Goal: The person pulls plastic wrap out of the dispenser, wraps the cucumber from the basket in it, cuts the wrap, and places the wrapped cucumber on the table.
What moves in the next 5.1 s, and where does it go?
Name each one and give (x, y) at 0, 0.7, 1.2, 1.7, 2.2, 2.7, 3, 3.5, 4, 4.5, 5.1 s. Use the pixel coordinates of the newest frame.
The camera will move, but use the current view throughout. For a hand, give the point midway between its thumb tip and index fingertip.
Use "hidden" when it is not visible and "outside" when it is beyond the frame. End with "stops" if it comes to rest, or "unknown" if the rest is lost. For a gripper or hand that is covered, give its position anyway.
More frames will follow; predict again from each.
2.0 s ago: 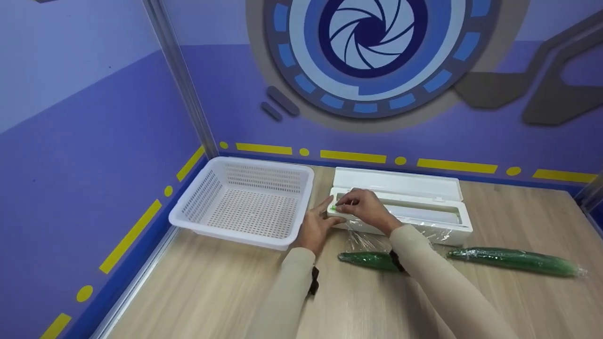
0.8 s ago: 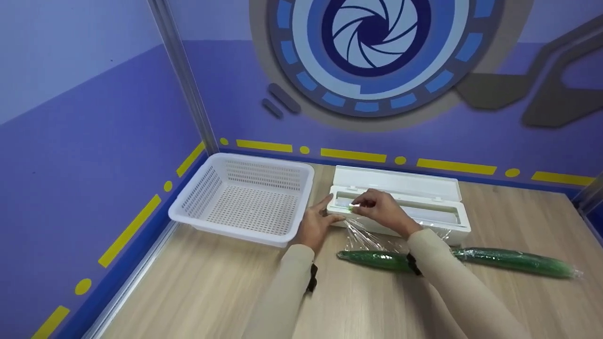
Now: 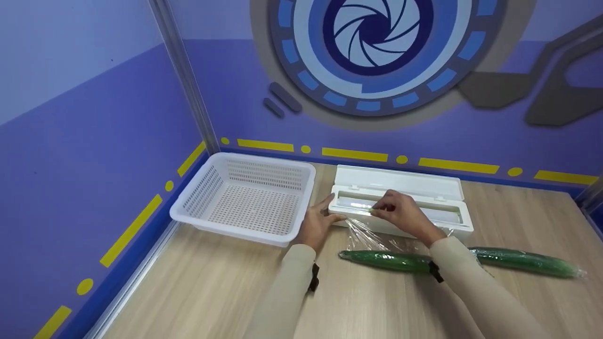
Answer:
small green slide cutter: (371, 210) (392, 214) (397, 214) (412, 216) (431, 219) (443, 222) (451, 222) (457, 223) (464, 224) hidden hidden
clear plastic wrap sheet: (394, 241) (394, 241) (394, 241) (394, 241) (394, 241) (394, 241) (394, 241) (394, 241) (394, 241) (394, 241) (416, 238)
right hand: (374, 216) (396, 219) (400, 219) (415, 222) (434, 225) (447, 227) (455, 228) (461, 229) (468, 229) (454, 233) (458, 235)

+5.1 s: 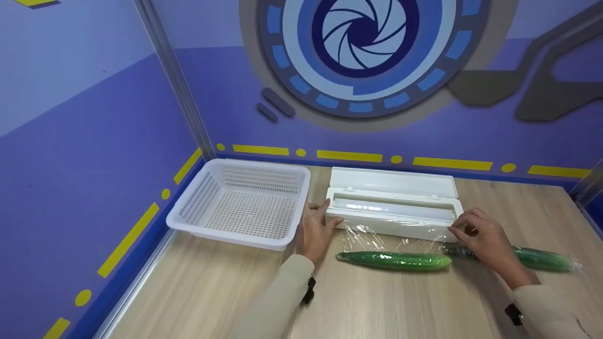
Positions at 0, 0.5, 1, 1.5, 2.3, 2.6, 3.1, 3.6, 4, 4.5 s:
clear plastic wrap sheet: (395, 237) (395, 237) (395, 242) (395, 248) (395, 261) stops
left hand: (339, 212) (345, 223) (348, 232) (346, 238) (342, 266) (342, 270) (345, 268) (352, 254) (348, 256) (347, 256)
right hand: (454, 232) (451, 230) (455, 238) (460, 247) (459, 269) (455, 274) (451, 273) (434, 266) (435, 268) (437, 263)

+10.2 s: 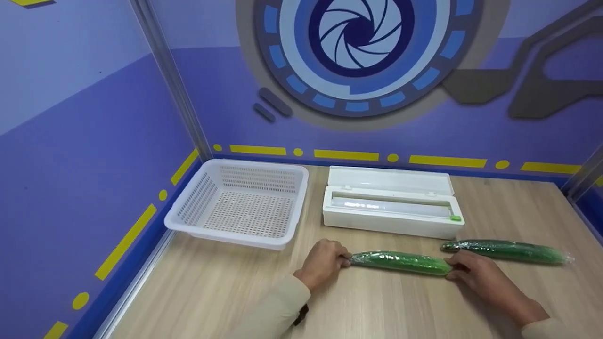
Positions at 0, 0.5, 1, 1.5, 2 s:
green cucumber: (400, 262) (425, 267) (452, 270) (472, 272) (490, 274)
clear plastic wrap sheet: (400, 262) (425, 267) (452, 270) (472, 272) (490, 274)
left hand: (354, 262) (378, 270) (403, 271) (417, 270) (431, 270)
right hand: (446, 274) (473, 278) (502, 279) (526, 282) (546, 283)

